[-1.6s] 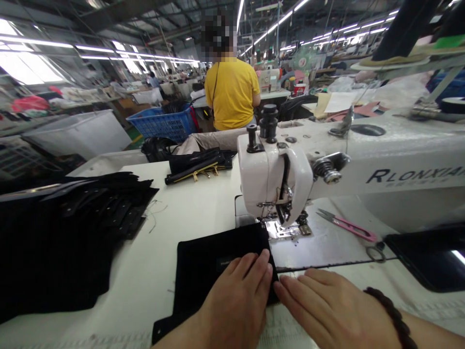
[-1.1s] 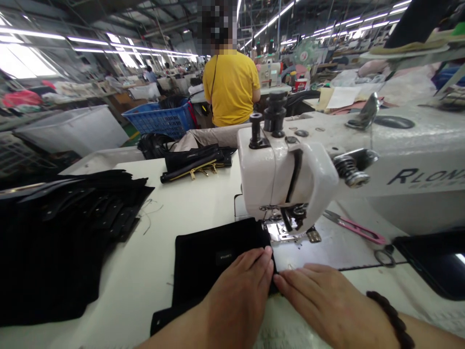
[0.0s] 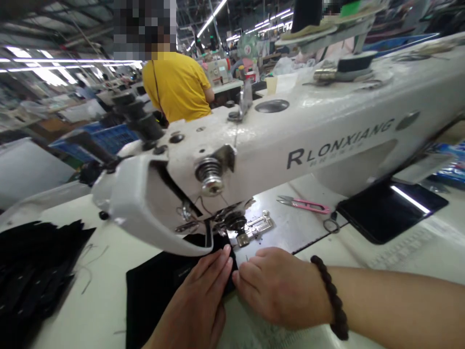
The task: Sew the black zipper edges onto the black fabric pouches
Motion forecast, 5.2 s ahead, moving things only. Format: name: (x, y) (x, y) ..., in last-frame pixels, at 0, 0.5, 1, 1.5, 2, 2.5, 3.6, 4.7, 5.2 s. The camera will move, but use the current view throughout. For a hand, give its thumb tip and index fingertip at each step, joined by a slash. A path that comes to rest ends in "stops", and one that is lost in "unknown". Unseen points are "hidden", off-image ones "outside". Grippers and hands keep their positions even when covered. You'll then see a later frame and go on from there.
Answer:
black fabric pouch with zipper edge: (178, 286) (174, 290) (174, 286) (175, 279) (177, 270) (172, 266) (176, 268) (177, 260) (178, 251)
left hand: (214, 295)/(234, 265) (215, 296)/(236, 265) (226, 289)/(235, 261) (226, 285)/(233, 264) (226, 281)/(234, 257) (204, 273)/(225, 248) (224, 283)/(232, 265) (227, 274)/(234, 256) (220, 269)/(229, 252)
right hand: (243, 291)/(241, 287) (249, 285)/(243, 285) (244, 279)/(238, 282) (242, 277)/(239, 278) (235, 268)/(236, 273) (241, 252)/(228, 240) (244, 261)/(237, 267) (243, 256)/(237, 264) (246, 248)/(234, 250)

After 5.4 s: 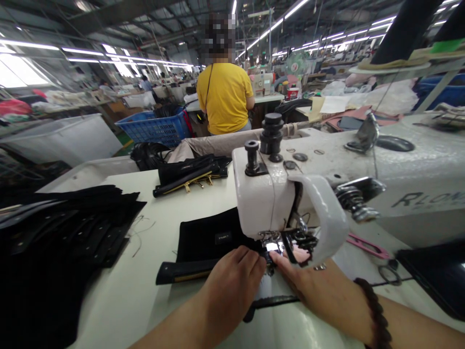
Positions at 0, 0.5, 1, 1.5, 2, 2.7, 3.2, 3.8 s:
black fabric pouch with zipper edge: (220, 244) (219, 242) (220, 239) (220, 239) (220, 239) (220, 241) (218, 247) (204, 319)
left hand: (254, 273)/(265, 264) (257, 268)/(264, 263) (257, 266)/(264, 262) (254, 263)/(261, 261) (255, 263)/(262, 260) (258, 270)/(264, 265) (257, 282)/(259, 282) outside
right hand: (291, 261)/(276, 261) (289, 260)/(272, 255) (289, 258)/(271, 253) (287, 257)/(271, 251) (285, 256)/(269, 251) (285, 260)/(272, 257) (282, 265)/(283, 269) outside

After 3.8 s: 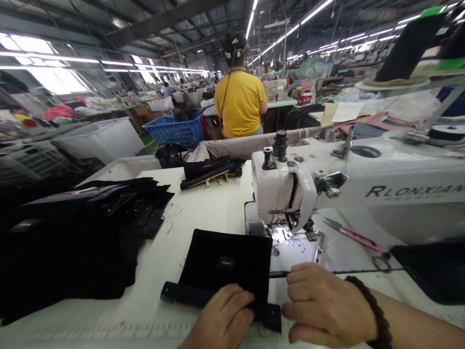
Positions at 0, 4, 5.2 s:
black fabric pouch with zipper edge: (225, 273) outside outside
right hand: (290, 340)/(286, 324) outside/(231, 345) (285, 339)/(283, 344)

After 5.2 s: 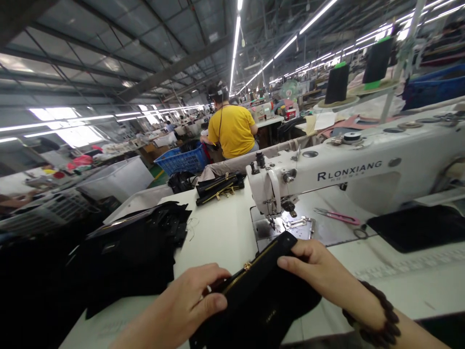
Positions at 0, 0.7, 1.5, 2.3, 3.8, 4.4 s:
black fabric pouch with zipper edge: (262, 301) (250, 306) (239, 297) (238, 290) (231, 298) (219, 291)
left hand: (230, 297)/(234, 288) (250, 296)/(254, 255) (246, 250)/(242, 259) (243, 246)/(238, 249) (242, 245)/(232, 261) (236, 239)/(228, 251)
right hand: (275, 262)/(279, 276) (254, 280)/(258, 296) (271, 286)/(298, 303) (282, 298)/(281, 286) (282, 294)/(288, 315) (264, 296)/(282, 308)

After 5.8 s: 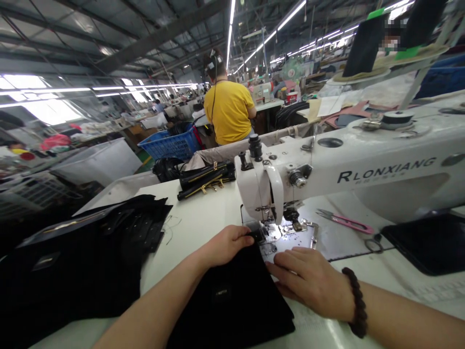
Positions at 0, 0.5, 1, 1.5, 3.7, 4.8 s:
black fabric pouch with zipper edge: (229, 293) (230, 294) (239, 296) (239, 299) (242, 262) (240, 263)
left hand: (252, 240)/(255, 247) (254, 240)/(255, 249) (262, 245)/(257, 249) (256, 243)/(257, 244) (256, 219)/(265, 221) (257, 221)/(267, 224)
right hand: (279, 282)/(269, 271) (281, 283)/(268, 283) (278, 279)/(281, 290) (283, 290)/(278, 294) (278, 267)/(277, 273) (277, 268)/(273, 272)

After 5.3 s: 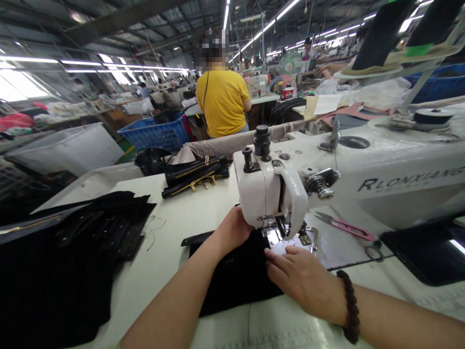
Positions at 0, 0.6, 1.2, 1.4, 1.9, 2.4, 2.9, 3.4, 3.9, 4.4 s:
black fabric pouch with zipper edge: (235, 271) (233, 264) (229, 259) (228, 258) (225, 259) (226, 253) (226, 254) (226, 247) stops
left hand: (252, 221)/(260, 227) (259, 241)/(259, 232) (245, 240)/(252, 251) (242, 234)/(246, 247) (263, 273)/(266, 266) (264, 276)/(270, 273) (261, 274)/(266, 271) (257, 264)/(266, 264) (264, 268)/(272, 263) (264, 273)/(273, 269)
right hand: (274, 270)/(270, 274) (303, 272)/(285, 259) (279, 257)/(278, 252) (279, 273)/(269, 265) (274, 275)/(282, 288) (279, 280)/(280, 289) (279, 275)/(283, 290) (276, 273)/(281, 284) (274, 274)/(279, 284) (275, 280)/(283, 291)

